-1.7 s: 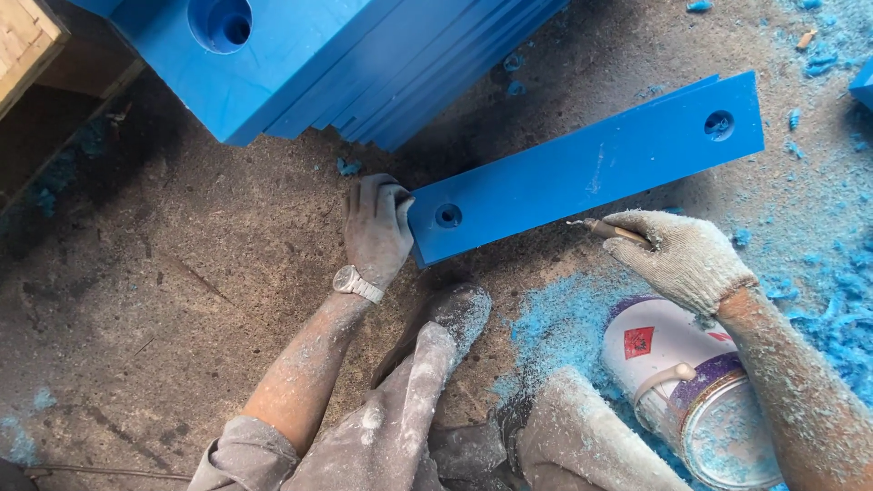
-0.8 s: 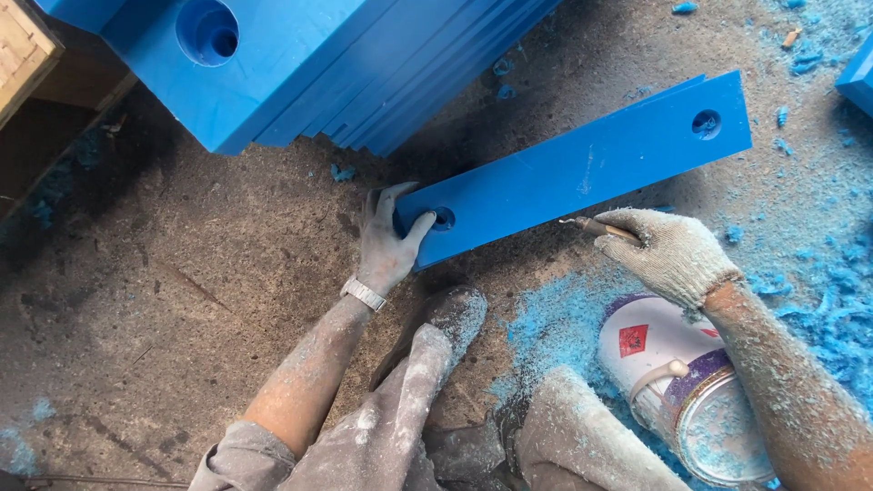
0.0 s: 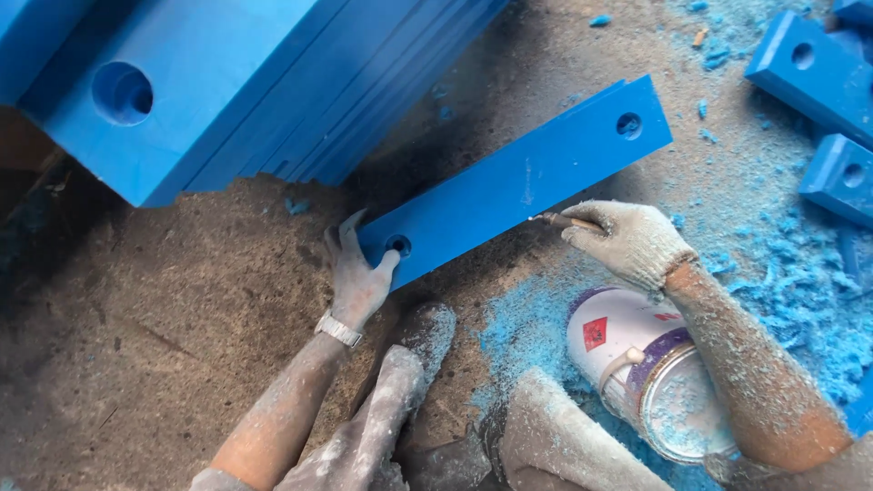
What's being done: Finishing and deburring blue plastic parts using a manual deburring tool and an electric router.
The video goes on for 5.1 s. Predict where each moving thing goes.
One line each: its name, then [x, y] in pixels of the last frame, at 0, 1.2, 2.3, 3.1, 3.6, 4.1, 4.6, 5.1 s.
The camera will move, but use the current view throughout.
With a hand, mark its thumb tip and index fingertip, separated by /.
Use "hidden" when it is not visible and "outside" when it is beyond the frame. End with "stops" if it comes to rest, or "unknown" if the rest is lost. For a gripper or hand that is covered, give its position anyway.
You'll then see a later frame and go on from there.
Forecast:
manual deburring tool: [566, 221] [591, 213] [715, 155] [597, 134] [594, 172] [597, 156] [601, 142] [735, 119]
blue plastic plate with two holes: [218, 55] [336, 23] [467, 222] [452, 220] [450, 221] [454, 219] [457, 219] [496, 206]
left hand: [398, 258]/[360, 210] [309, 148]/[230, 80] [454, 270]/[476, 175] [463, 266]/[463, 176] [463, 266]/[461, 176] [460, 265]/[463, 175] [464, 263]/[462, 173] [495, 275]/[470, 181]
right hand: [569, 237]/[571, 214] [593, 226]/[595, 211] [714, 173]/[711, 163] [601, 147]/[610, 130] [594, 184]/[605, 180] [576, 152]/[587, 147] [600, 143]/[624, 129] [715, 151]/[709, 154]

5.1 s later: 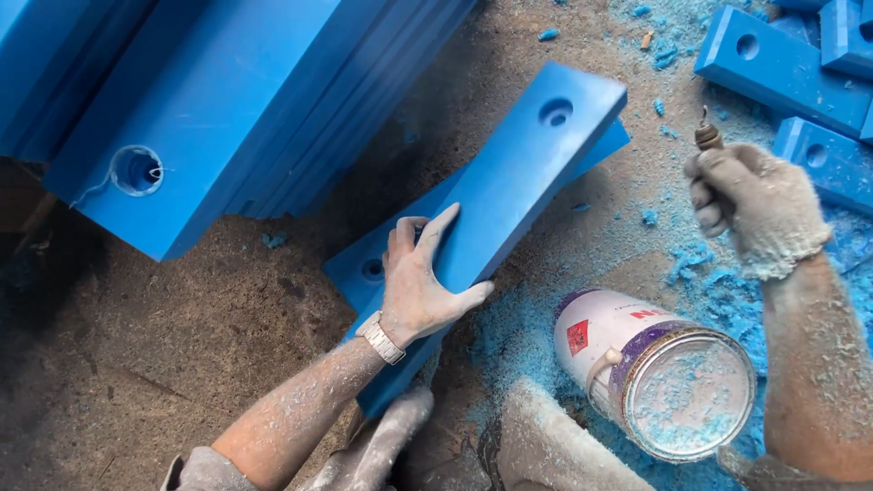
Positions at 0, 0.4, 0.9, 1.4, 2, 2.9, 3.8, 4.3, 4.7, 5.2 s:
manual deburring tool: [708, 138] [624, 156] [506, 183] [668, 113] [575, 204] [563, 223] [552, 187] [562, 198] [561, 192] [607, 187]
blue plastic plate with two holes: [484, 225] [534, 174] [432, 199] [461, 281] [423, 268] stops
left hand: [482, 296]/[454, 206] [529, 309]/[479, 215] [501, 296]/[557, 280] [492, 327]/[516, 217] [476, 291]/[479, 202] [476, 293]/[478, 202] [476, 293]/[476, 202] [478, 291]/[478, 201] [475, 293]/[477, 202] [443, 317]/[448, 227]
right hand: [691, 169]/[687, 171] [533, 237]/[548, 189] [485, 235]/[481, 182] [663, 151]/[645, 127] [578, 218]/[581, 203] [566, 233]/[580, 231] [551, 196]/[572, 185] [564, 205]/[567, 190] [558, 197]/[573, 188] [618, 197]/[613, 196]

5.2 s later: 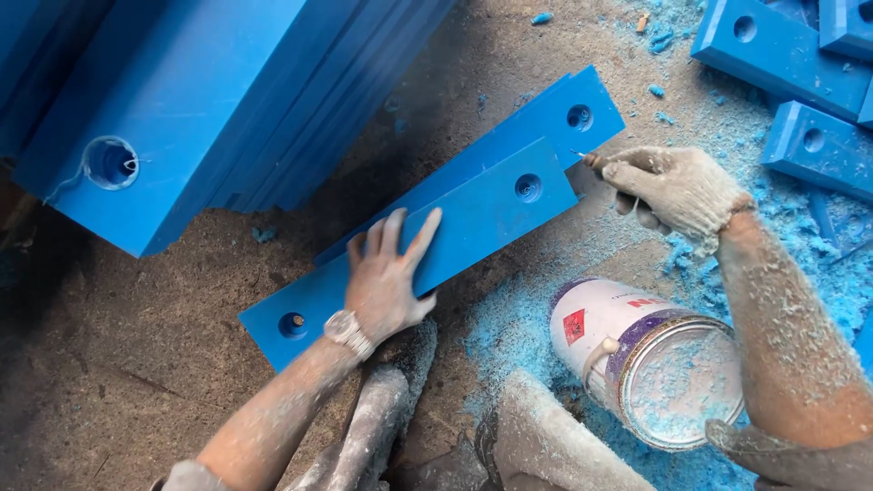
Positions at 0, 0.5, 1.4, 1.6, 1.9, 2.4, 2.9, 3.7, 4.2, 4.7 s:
manual deburring tool: [597, 162] [617, 144] [590, 199] [619, 188] [688, 142] [591, 159] [558, 144] [546, 155] [539, 163] hidden
blue plastic plate with two holes: [413, 255] [449, 207] [483, 140] stops
blue plastic plate with two holes: [184, 71] [184, 71] [363, 25] [377, 83] [435, 212] [423, 239] [419, 248] stops
left hand: [433, 300]/[433, 209] [438, 276]/[427, 207] [349, 147]/[281, 14] [358, 204]/[316, 68] [389, 295]/[391, 198] [413, 297]/[403, 209] [444, 290]/[440, 195] stops
right hand: [608, 173]/[604, 172] [631, 158]/[624, 155] [603, 212]/[599, 202] [634, 203]/[627, 192] [695, 164]/[685, 155] [591, 171]/[597, 157] [561, 152]/[583, 143] [549, 203]/[558, 200] [543, 160]/[578, 142] [551, 166]/[567, 148]

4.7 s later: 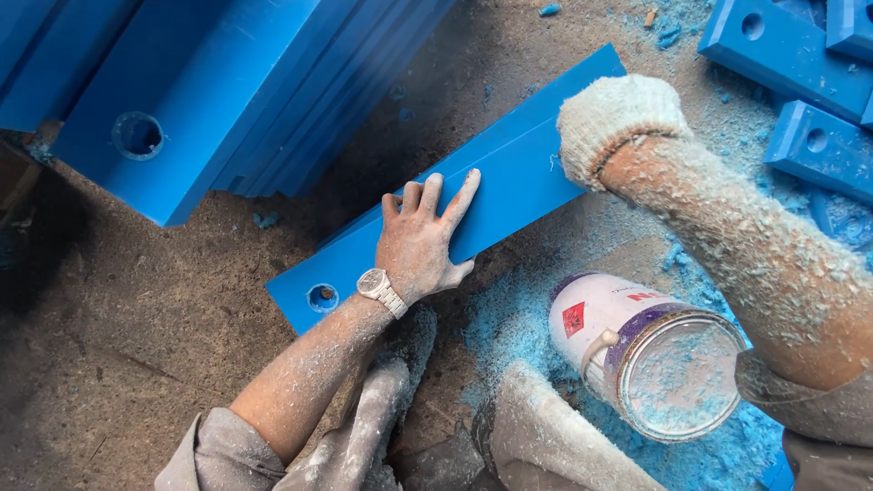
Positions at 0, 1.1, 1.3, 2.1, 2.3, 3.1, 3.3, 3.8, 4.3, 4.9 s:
manual deburring tool: hidden hidden [566, 140] [652, 125] [729, 125] [506, 194] [516, 110] [649, 163] [573, 169] [583, 187]
blue plastic plate with two holes: [447, 225] [444, 223] [445, 223] [459, 219] [495, 200] [430, 219] [414, 273] [429, 258] [420, 256] [419, 257]
left hand: [464, 272]/[474, 175] [461, 272]/[471, 173] [460, 270]/[470, 172] [460, 271]/[471, 180] [485, 273]/[480, 180] [526, 303]/[598, 283] [528, 310]/[595, 265] [491, 283]/[521, 190] [492, 274]/[506, 183] [491, 277]/[505, 183]
right hand: [578, 153]/[594, 137] [577, 137]/[594, 123] [569, 132]/[606, 108] [668, 135]/[671, 135] [699, 158]/[694, 159] [485, 226]/[490, 201] [531, 153]/[507, 143] [649, 176]/[644, 142] [576, 181]/[588, 170] [583, 197]/[604, 192]

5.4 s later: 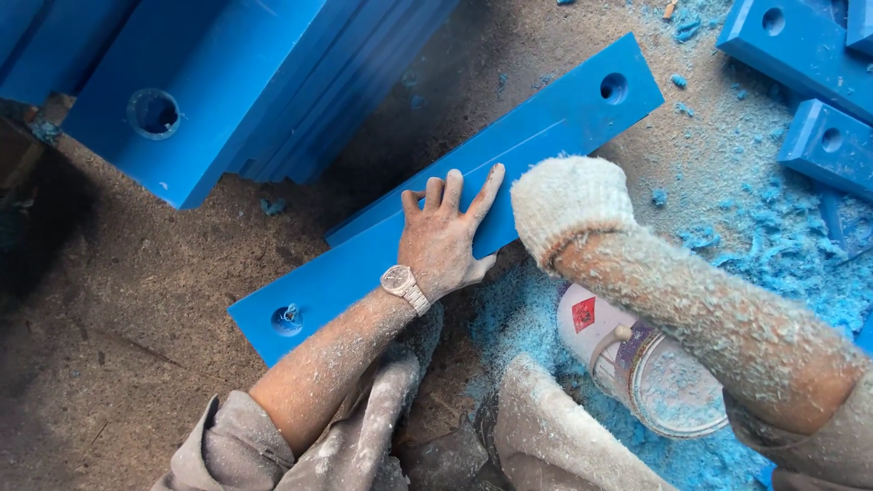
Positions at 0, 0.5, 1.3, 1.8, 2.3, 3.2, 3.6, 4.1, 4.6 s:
manual deburring tool: [569, 166] [555, 153] [543, 155] [569, 181] [672, 148] [660, 149] [691, 135] [713, 154] [648, 114]
blue plastic plate with two holes: [416, 245] [418, 249] [418, 248] [420, 247] [430, 250] [552, 175] stops
blue plastic plate with two holes: [211, 48] [211, 48] [211, 48] [211, 48] [211, 48] outside [424, 52] [512, 203] [494, 220]
left hand: [487, 267]/[500, 169] [488, 268]/[497, 172] [489, 265]/[496, 168] [490, 266]/[500, 169] [407, 320]/[403, 238] [358, 105]/outside [410, 205]/[381, 82] [454, 284]/[459, 194] [493, 269]/[508, 174]
right hand: [540, 214]/[545, 212] [556, 159]/[586, 147] [554, 150]/[584, 138] [571, 181]/[601, 170] [682, 168]/[674, 162] [672, 166]/[663, 159] [705, 154]/[695, 145] [710, 169]/[712, 142] [653, 129]/[662, 112]

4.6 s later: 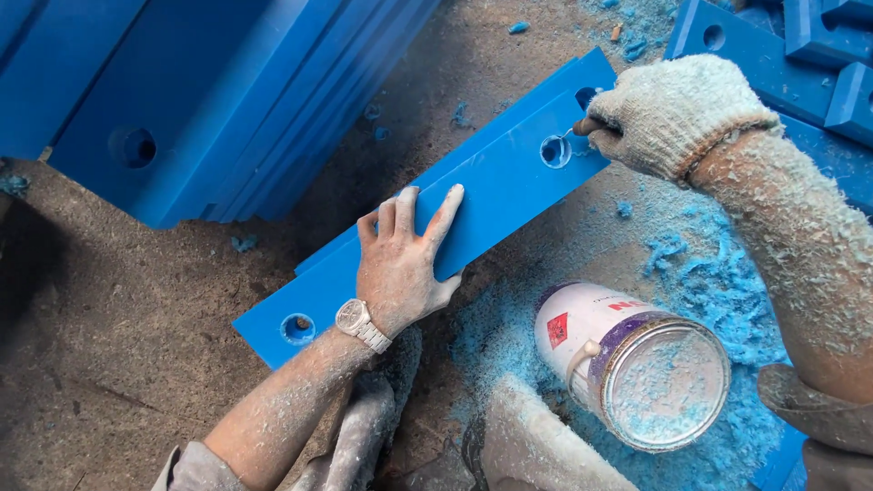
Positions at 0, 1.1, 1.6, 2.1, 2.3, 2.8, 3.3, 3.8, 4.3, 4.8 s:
manual deburring tool: [589, 125] hidden [583, 142] [708, 178] [543, 251] [588, 271] [643, 135] [564, 173] [549, 151] [549, 195]
blue plastic plate with two holes: [430, 239] [425, 246] [424, 244] [478, 213] [492, 159] [427, 218] [436, 280] [399, 258] stops
left hand: [454, 283]/[459, 190] [453, 288]/[461, 189] [454, 286]/[456, 191] [467, 293]/[447, 192] [516, 262]/[424, 148] [455, 339]/[513, 271] [428, 325]/[426, 219] [446, 286]/[440, 190] [445, 285]/[445, 187] [449, 285]/[448, 186]
right hand: [595, 140]/[602, 123] [565, 145]/[581, 135] [580, 146]/[616, 133] [652, 205]/[652, 210] [540, 294]/[528, 254] [560, 316]/[536, 274] [656, 157]/[644, 137] [564, 188]/[568, 168] [555, 158]/[575, 151] [554, 205]/[579, 208]

